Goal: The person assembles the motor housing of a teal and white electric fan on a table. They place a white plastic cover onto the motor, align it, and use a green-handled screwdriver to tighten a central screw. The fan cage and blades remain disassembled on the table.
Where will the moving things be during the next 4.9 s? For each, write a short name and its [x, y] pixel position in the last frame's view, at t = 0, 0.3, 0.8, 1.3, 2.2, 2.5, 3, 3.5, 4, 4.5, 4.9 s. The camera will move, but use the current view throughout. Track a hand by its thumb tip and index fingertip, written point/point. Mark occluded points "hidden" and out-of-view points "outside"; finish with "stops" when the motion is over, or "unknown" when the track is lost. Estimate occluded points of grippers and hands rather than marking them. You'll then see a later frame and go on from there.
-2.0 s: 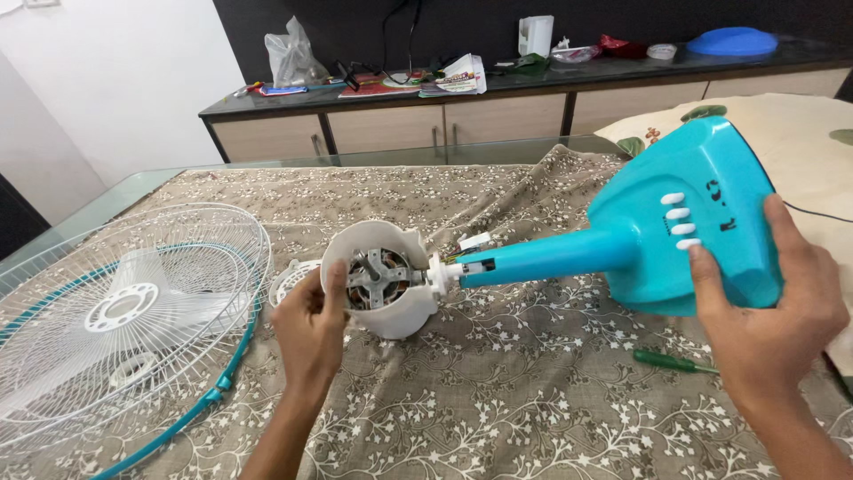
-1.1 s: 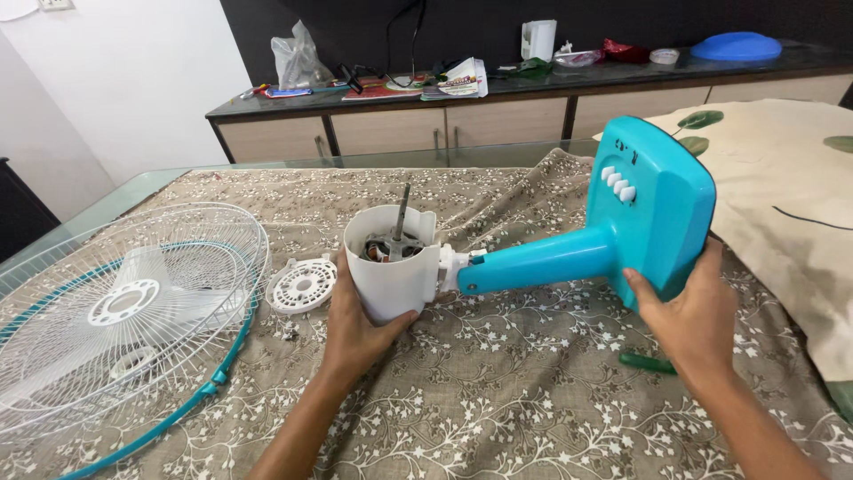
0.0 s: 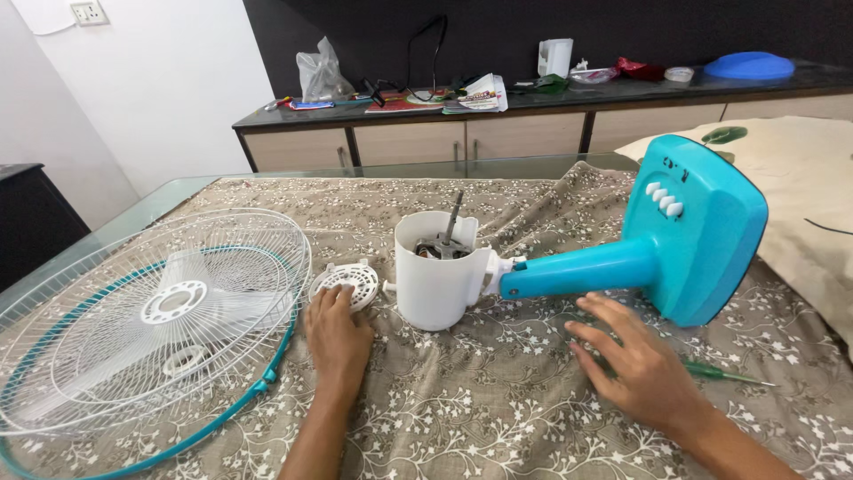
round white vented motor cover: [345, 285] [335, 281] [330, 271] [347, 286] [469, 187] [472, 209] [463, 212] [451, 214] [432, 223] [427, 217] [430, 215]
left hand: [356, 310]/[347, 283] [342, 295]/[340, 283] [294, 289]/[311, 287] [275, 297]/[317, 276] [421, 235]/[390, 197] [430, 207]/[439, 199] [473, 201]/[455, 192] [448, 197]/[444, 220] [437, 210]/[429, 221] [416, 195]/[418, 224] [432, 215]/[424, 219]
right hand: [578, 354]/[571, 326] [522, 350]/[516, 326] [384, 301]/[361, 253] [385, 336]/[331, 257] [504, 218]/[479, 189] [501, 242]/[475, 222] [466, 254]/[485, 216] [467, 250]/[484, 211] [459, 253]/[460, 223] [460, 251]/[456, 223] [459, 250]/[459, 216]

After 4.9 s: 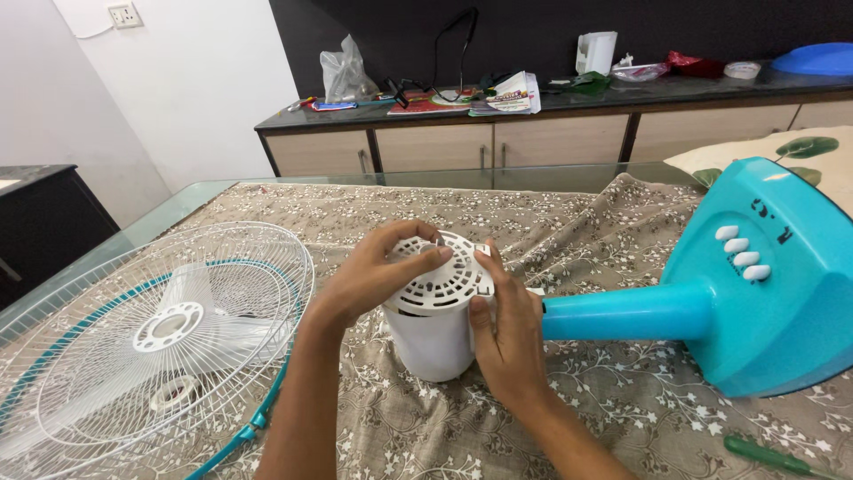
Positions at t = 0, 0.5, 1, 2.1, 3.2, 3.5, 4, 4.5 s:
round white vented motor cover: [437, 273] [428, 271] [416, 271] [416, 272] [417, 277] stops
left hand: [447, 253]/[440, 251] [432, 245]/[432, 252] [410, 241]/[411, 252] [404, 242]/[409, 249] [387, 269]/[406, 275] [392, 266]/[406, 272] [397, 258]/[405, 267] [392, 262]/[415, 266]
right hand: [478, 298]/[481, 253] [462, 289]/[465, 245] [449, 295]/[469, 241] [449, 298]/[449, 260] [453, 306]/[474, 247] [456, 303]/[480, 248] stops

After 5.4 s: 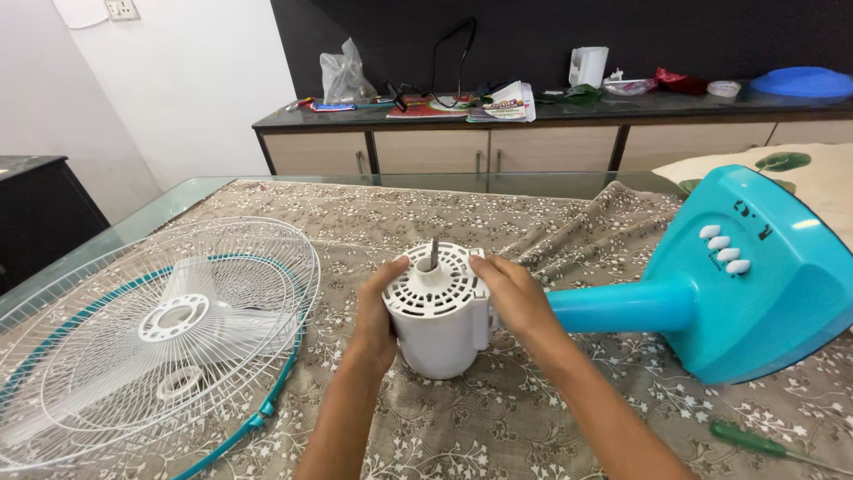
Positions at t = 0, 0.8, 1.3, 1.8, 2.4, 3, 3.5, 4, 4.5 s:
left hand: [400, 263]/[426, 270] [400, 265]/[414, 270] [398, 264]/[412, 270] [399, 264]/[409, 273] [397, 266]/[406, 273] [396, 267]/[409, 271] [395, 271]/[409, 274] [396, 276]/[406, 279] [394, 272]/[410, 272]
right hand: [475, 255]/[467, 265] [479, 264]/[466, 270] [485, 253]/[468, 260] [477, 242]/[475, 274] [469, 265]/[474, 274] [472, 265]/[488, 286] [467, 266]/[472, 279] [490, 279]/[480, 259] [491, 267]/[481, 255]

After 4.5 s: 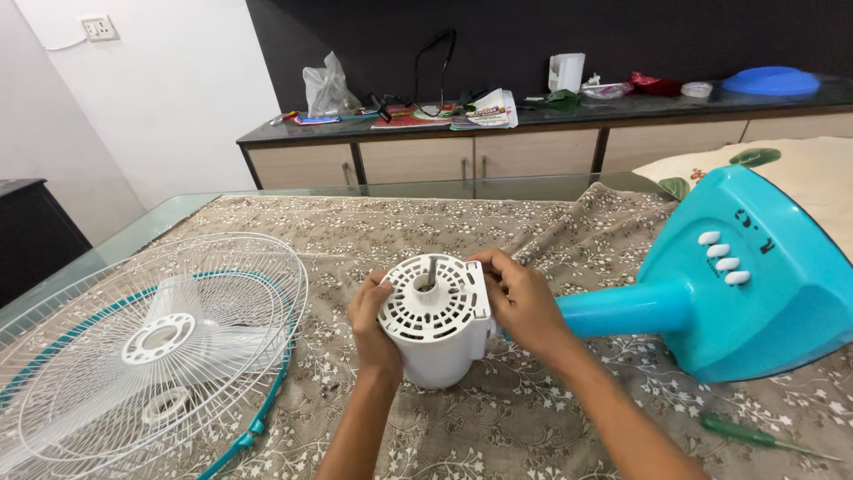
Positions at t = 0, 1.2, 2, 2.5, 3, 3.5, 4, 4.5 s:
left hand: [383, 284]/[399, 283] [379, 287]/[395, 289] [385, 290]/[399, 287] [382, 290]/[400, 287] [380, 290]/[396, 288] [383, 292]/[399, 288] [381, 293]/[391, 303] [384, 294]/[396, 302]
right hand: [479, 274]/[469, 263] [466, 275]/[468, 274] [472, 273]/[464, 275] [469, 275]/[458, 276] [470, 277]/[459, 279] [474, 276]/[460, 277] [475, 271]/[461, 273] [481, 296]/[475, 294]

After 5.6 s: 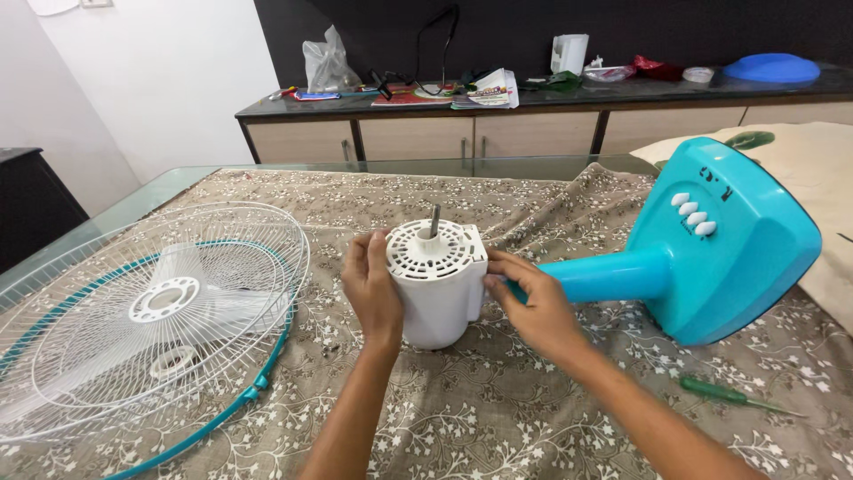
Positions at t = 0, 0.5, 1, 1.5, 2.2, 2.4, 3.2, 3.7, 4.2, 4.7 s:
teal and white fan body: [592, 277] [592, 277] [592, 277] [592, 277] [592, 277] [589, 283] [590, 283] [621, 276] [653, 267] [643, 267]
round white vented motor cover: [432, 249] [436, 245] [439, 246] [440, 246] [437, 248] [433, 250] [443, 250] [447, 265] [485, 285] [477, 282]
left hand: [376, 237]/[389, 241] [481, 273]/[468, 254] [484, 277]/[471, 256] [487, 282]/[473, 261] [470, 297]/[362, 245] [469, 304]/[378, 242] [472, 303]/[406, 245] [483, 318]/[413, 252] [494, 329]/[433, 250] [502, 321]/[423, 251]
right hand: [483, 280]/[481, 266] [481, 290]/[488, 270] [483, 295]/[492, 262] [487, 297]/[491, 258] [481, 297]/[492, 255] [492, 310]/[505, 252] [540, 312]/[534, 265] [558, 304]/[548, 264] [586, 295]/[577, 255] [569, 294]/[564, 257]

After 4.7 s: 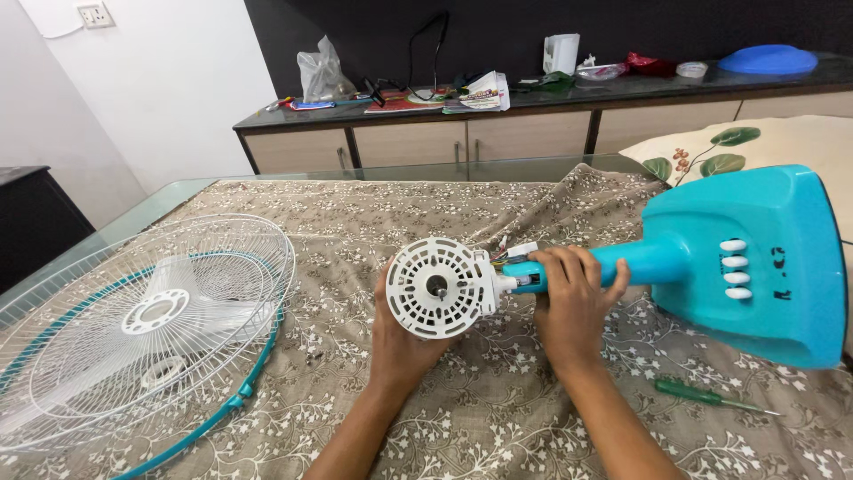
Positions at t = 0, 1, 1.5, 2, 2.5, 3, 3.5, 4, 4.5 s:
round white vented motor cover: [437, 287] [457, 300] [456, 318] stops
left hand: [473, 323]/[393, 257] [457, 336]/[416, 264] [448, 326]/[428, 264] [449, 340]/[430, 259] [398, 297]/[408, 274] [333, 348]/[326, 326] [319, 354]/[307, 353] [326, 334]/[321, 334] [351, 338]/[354, 325]
right hand: [542, 294]/[534, 257] [556, 284]/[546, 255] [551, 291]/[540, 259] [549, 291]/[540, 259] [554, 286]/[542, 259] [422, 340]/[417, 323] [405, 366]/[411, 351] [413, 352]/[428, 342] [479, 306]/[471, 347]

